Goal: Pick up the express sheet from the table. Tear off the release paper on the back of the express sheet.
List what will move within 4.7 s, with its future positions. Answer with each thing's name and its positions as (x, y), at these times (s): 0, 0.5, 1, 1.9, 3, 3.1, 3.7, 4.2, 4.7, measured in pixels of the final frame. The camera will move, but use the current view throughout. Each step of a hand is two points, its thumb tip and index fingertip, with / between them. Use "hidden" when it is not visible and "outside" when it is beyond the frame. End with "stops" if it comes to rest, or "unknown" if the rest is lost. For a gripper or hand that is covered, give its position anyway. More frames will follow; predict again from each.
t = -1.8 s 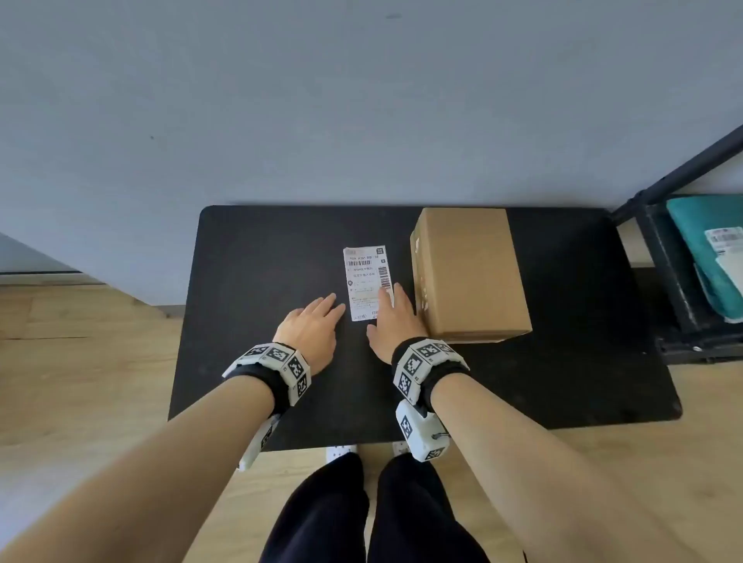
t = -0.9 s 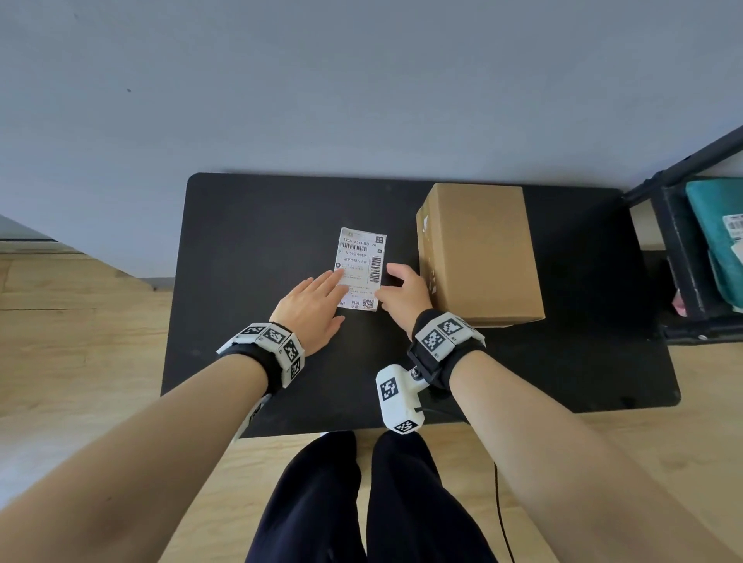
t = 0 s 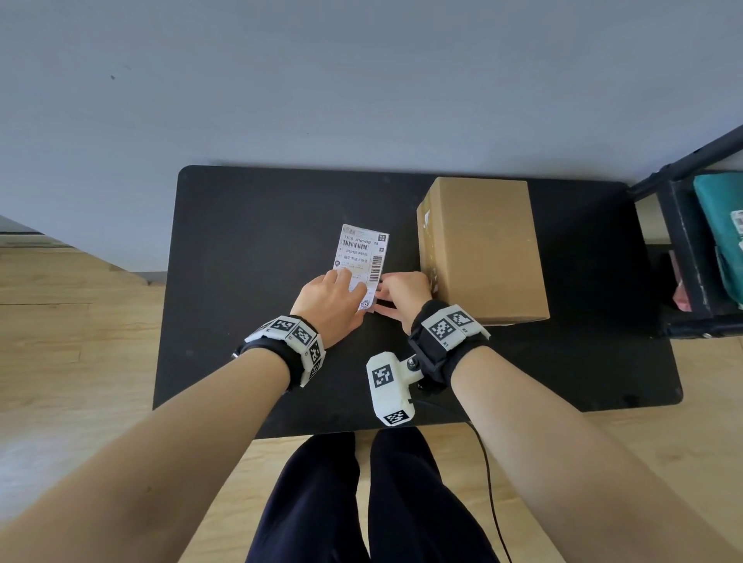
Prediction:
white printed shipping label (express sheet): (360, 265) (365, 277) (358, 285) (357, 269) (387, 253) (383, 260) (380, 268) (398, 250) (458, 233)
blank white release paper: hidden hidden hidden hidden hidden hidden hidden (374, 242) (372, 262)
left hand: (349, 330)/(341, 312) (328, 336)/(340, 318) (343, 313)/(355, 284) (356, 235)/(357, 234) (357, 165)/(353, 197) (360, 166)/(355, 199) (390, 183)/(371, 218) (345, 216)/(352, 231) (317, 240)/(330, 246)
right hand: (382, 287)/(383, 281) (381, 281)/(390, 253) (367, 282)/(389, 257) (376, 241)/(369, 243) (356, 199)/(353, 190) (351, 207)/(351, 200) (396, 207)/(388, 204) (427, 206)/(420, 206) (504, 201)/(482, 213)

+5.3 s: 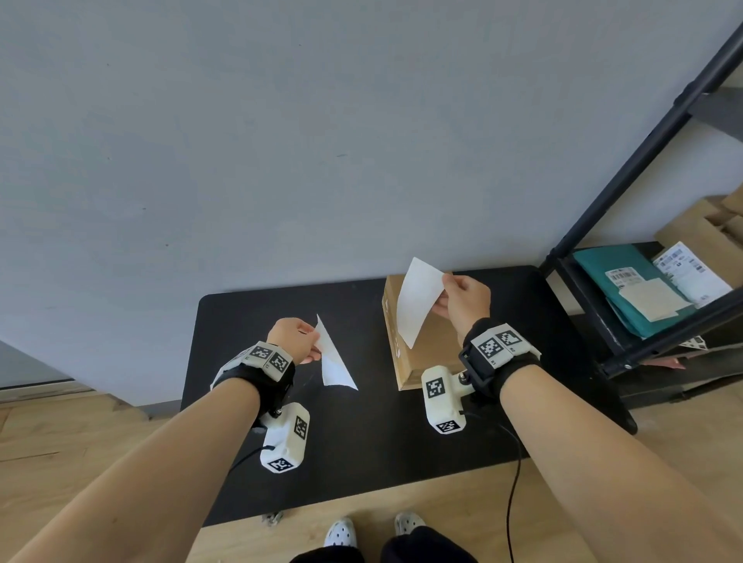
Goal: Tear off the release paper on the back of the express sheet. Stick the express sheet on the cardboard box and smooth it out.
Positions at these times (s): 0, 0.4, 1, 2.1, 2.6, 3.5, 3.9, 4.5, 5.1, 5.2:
white printed shipping label (express sheet): (417, 301) (408, 285) (384, 252) (429, 301) (430, 310) stops
left hand: (312, 334)/(314, 336) (360, 301)/(344, 296) (363, 263)/(357, 263) (413, 310)/(405, 302) (415, 318)/(403, 305) (437, 340)/(426, 313) (430, 360)/(426, 326) (424, 350)/(425, 328) (428, 355)/(418, 297) (427, 355)/(419, 292)
right hand: (446, 279)/(438, 281) (420, 260)/(413, 277) (407, 239)/(397, 246) (449, 312)/(450, 309) (446, 315)/(453, 308) (451, 321)/(443, 303) (455, 358)/(453, 327) (462, 357)/(455, 334) (449, 314)/(443, 296) (448, 306)/(442, 290)

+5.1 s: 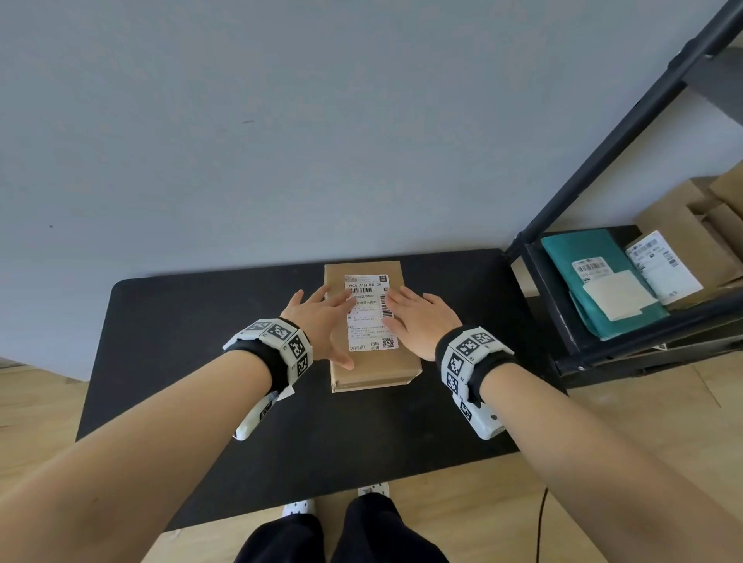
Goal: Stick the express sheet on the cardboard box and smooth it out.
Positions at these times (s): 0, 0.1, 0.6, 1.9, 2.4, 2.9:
left hand: (358, 363)/(355, 293) (357, 363)/(357, 287) (354, 363)/(348, 276) (353, 363)/(341, 298) (353, 362)/(352, 302) (352, 364)/(347, 295)
right hand: (386, 316)/(385, 292) (386, 305)/(384, 284) (364, 291)/(360, 272) (404, 370)/(392, 340) (394, 324)/(386, 298) (367, 306)/(355, 281)

